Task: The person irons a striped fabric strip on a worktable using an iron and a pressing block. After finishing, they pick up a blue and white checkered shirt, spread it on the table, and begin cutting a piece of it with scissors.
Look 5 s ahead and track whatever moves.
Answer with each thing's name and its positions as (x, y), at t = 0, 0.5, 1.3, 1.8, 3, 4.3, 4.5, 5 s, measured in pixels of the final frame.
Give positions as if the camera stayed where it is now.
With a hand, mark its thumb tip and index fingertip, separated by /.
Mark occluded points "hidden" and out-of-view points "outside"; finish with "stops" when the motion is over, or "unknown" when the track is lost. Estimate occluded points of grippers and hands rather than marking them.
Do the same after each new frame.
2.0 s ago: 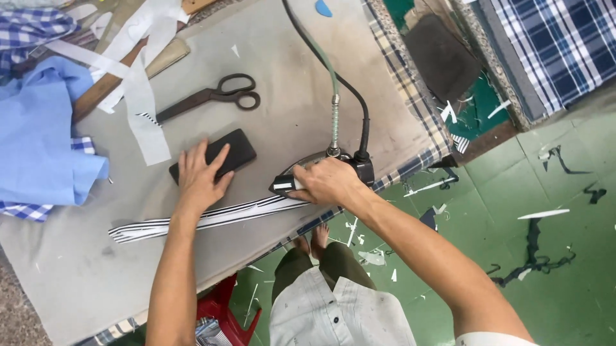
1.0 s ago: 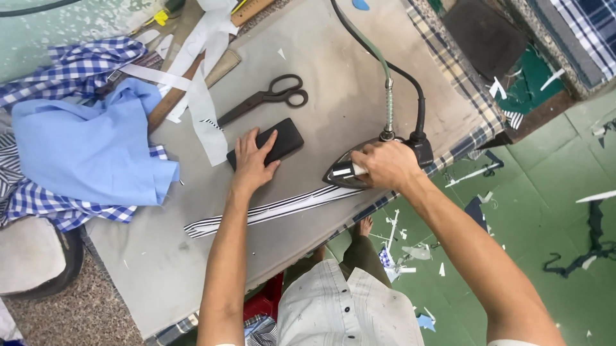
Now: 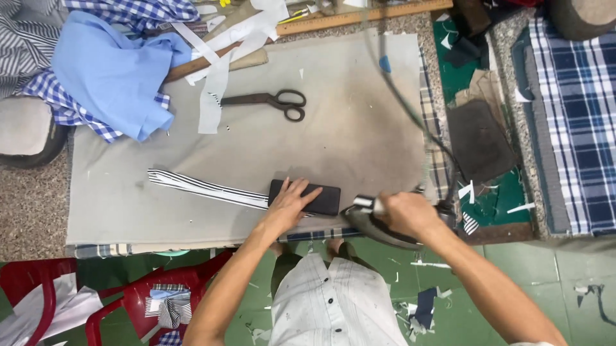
steam iron: (393, 221) (383, 158) (391, 157) (391, 157) hidden (489, 143) (489, 140) (472, 136)
black pressing block: (306, 198) (306, 198) (306, 139) (306, 139) hidden (379, 136) (386, 135) (371, 121)
striped fabric strip: (236, 195) (236, 195) (243, 194) (218, 205) hidden hidden hidden hidden
left hand: (302, 215)/(321, 192) (298, 216)/(316, 186) (233, 184)/(192, 179) (199, 210)/(191, 202) outside (392, 159)/(378, 131) (372, 161)/(363, 133) (215, 182)/(202, 165)
right hand: (382, 221)/(386, 209) (376, 151)/(393, 134) (358, 224)/(358, 204) (242, 242)/(240, 218) (219, 287)/(220, 269) (501, 136)/(521, 131) (506, 123)/(530, 119) (359, 129)/(370, 108)

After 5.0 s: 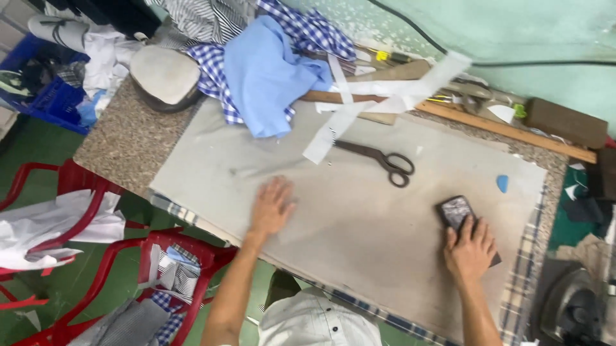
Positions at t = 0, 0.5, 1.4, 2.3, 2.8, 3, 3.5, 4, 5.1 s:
black pressing block: (466, 229) (460, 221) (460, 221) (460, 221) (462, 178) (456, 158) stops
light blue cloth: (267, 75) (271, 76) (289, 165) outside stops
blue and white checkered fabric: (214, 75) (214, 75) (214, 75) (220, 141) (271, 192) (310, 215) (311, 228) (367, 239) (359, 168)
long white interfacing strip: (354, 109) (354, 109) (354, 109) (354, 109) (354, 109) (354, 109) (354, 109) (367, 107) (430, 83)
left hand: (293, 204)/(290, 183) (251, 78)/(224, 71) (267, 159)/(266, 155) (209, 178)/(208, 169) (310, 236)/(310, 235) (361, 269)/(369, 249) (288, 198)/(286, 187) (326, 137)/(320, 137) (221, 102)/(223, 98)
right hand: (450, 230)/(472, 218) (328, 198)/(344, 185) (293, 186)/(293, 173) (367, 165)/(371, 155) (443, 188)/(463, 178) (399, 170)/(406, 164) (344, 241)/(352, 221) (417, 277)/(431, 263) (585, 251)/(600, 264)

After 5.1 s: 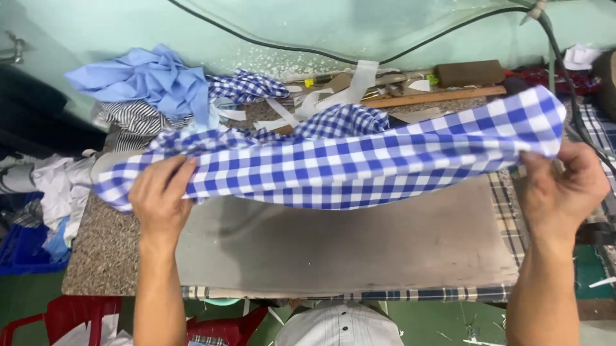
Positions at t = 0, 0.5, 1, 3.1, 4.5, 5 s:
blue and white checkered fabric: (332, 163) (312, 202) (306, 204) (295, 49) (318, 179) (318, 173)
left hand: (197, 166)/(197, 161) (257, 289)/(250, 267) (328, 273)/(329, 265) unknown
right hand: (523, 152)/(538, 156) (420, 256)/(420, 250) (358, 288)/(364, 273) (563, 108)/(552, 73) (394, 269)/(392, 265) (434, 255)/(428, 240)

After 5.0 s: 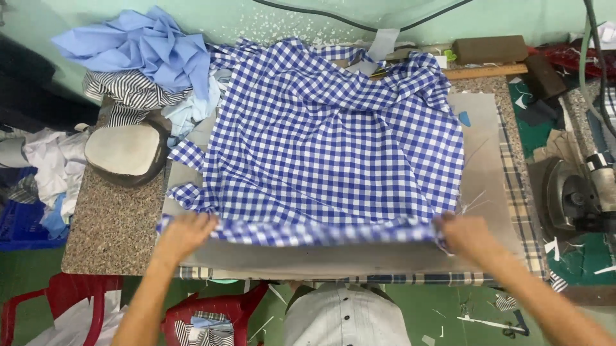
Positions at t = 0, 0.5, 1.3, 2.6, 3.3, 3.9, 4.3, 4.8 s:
blue and white checkered fabric: (327, 154) (348, 103) (334, 151) (335, 173) (323, 192) (313, 188) (313, 190) (311, 193)
left hand: (199, 225)/(207, 214) (99, 110)/(95, 111) (149, 233)/(153, 225) (242, 211)/(237, 215) (210, 251)/(194, 239) (259, 241)/(240, 221) (261, 251)/(238, 228) (267, 250)/(246, 226)
right hand: (443, 240)/(438, 225) (551, 215)/(542, 168) (417, 276)/(402, 265) (396, 251)/(402, 236) (384, 240)/(390, 223) (391, 267)/(403, 245) (440, 211)/(447, 216) (478, 256)/(487, 248)

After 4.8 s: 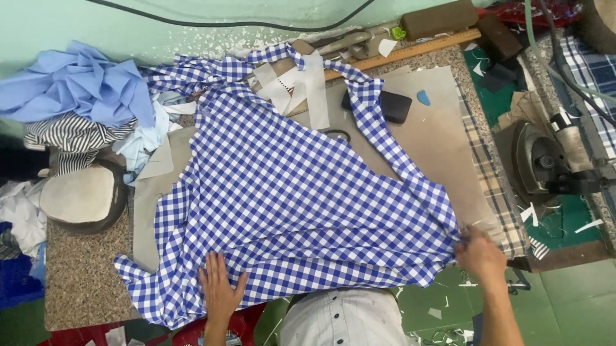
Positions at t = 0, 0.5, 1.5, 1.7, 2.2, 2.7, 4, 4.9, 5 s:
blue and white checkered fabric: (279, 207) (283, 203) (288, 191) (310, 207) (270, 219) (262, 207) (288, 197) (282, 218) (281, 219)
long white interfacing strip: (315, 91) (315, 91) (315, 91) (315, 91) (315, 91) (315, 91) (357, 119) (358, 125) (358, 125)
left hand: (246, 273)/(220, 252) (315, 231)/(307, 206) (393, 152)/(393, 150) (335, 157)/(330, 153) (263, 167)/(276, 166) (333, 163)/(326, 152) (386, 144)/(386, 128) (257, 228)/(236, 209) (255, 229)/(236, 208)
right hand: (457, 241)/(465, 231) (419, 185)/(427, 183) (470, 211)/(470, 210) (458, 199)/(465, 201) (415, 235)/(412, 234) (409, 239)/(414, 245) (419, 247)/(421, 248) (449, 243)/(455, 239) (438, 250)/(445, 245)

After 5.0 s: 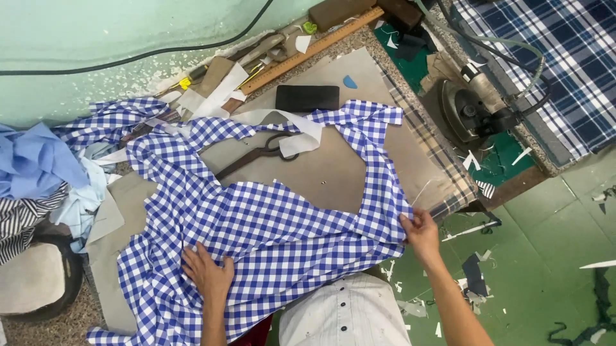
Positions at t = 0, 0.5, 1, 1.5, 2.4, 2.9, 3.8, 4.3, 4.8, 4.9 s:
blue and white checkered fabric: (248, 235) (240, 244) (239, 248) (242, 242) (247, 241) (238, 240) (244, 241) (252, 231) (259, 244) (256, 248)
left hand: (226, 254)/(201, 238) (371, 184)/(368, 186) (355, 149)/(348, 147) (361, 163)/(357, 149) (343, 252)/(336, 258) (353, 195)/(348, 190) (301, 213)/(305, 210) (381, 139)/(394, 129) (280, 187)/(272, 170) (276, 209)/(262, 190)
right hand: (402, 218)/(407, 211) (407, 203)/(408, 201) (405, 150)/(415, 139) (389, 190)/(386, 191) (413, 186)/(405, 188) (386, 232)/(382, 233) (397, 259)/(386, 253) (399, 258)/(393, 251) (410, 243)/(415, 237) (388, 238)/(394, 226)

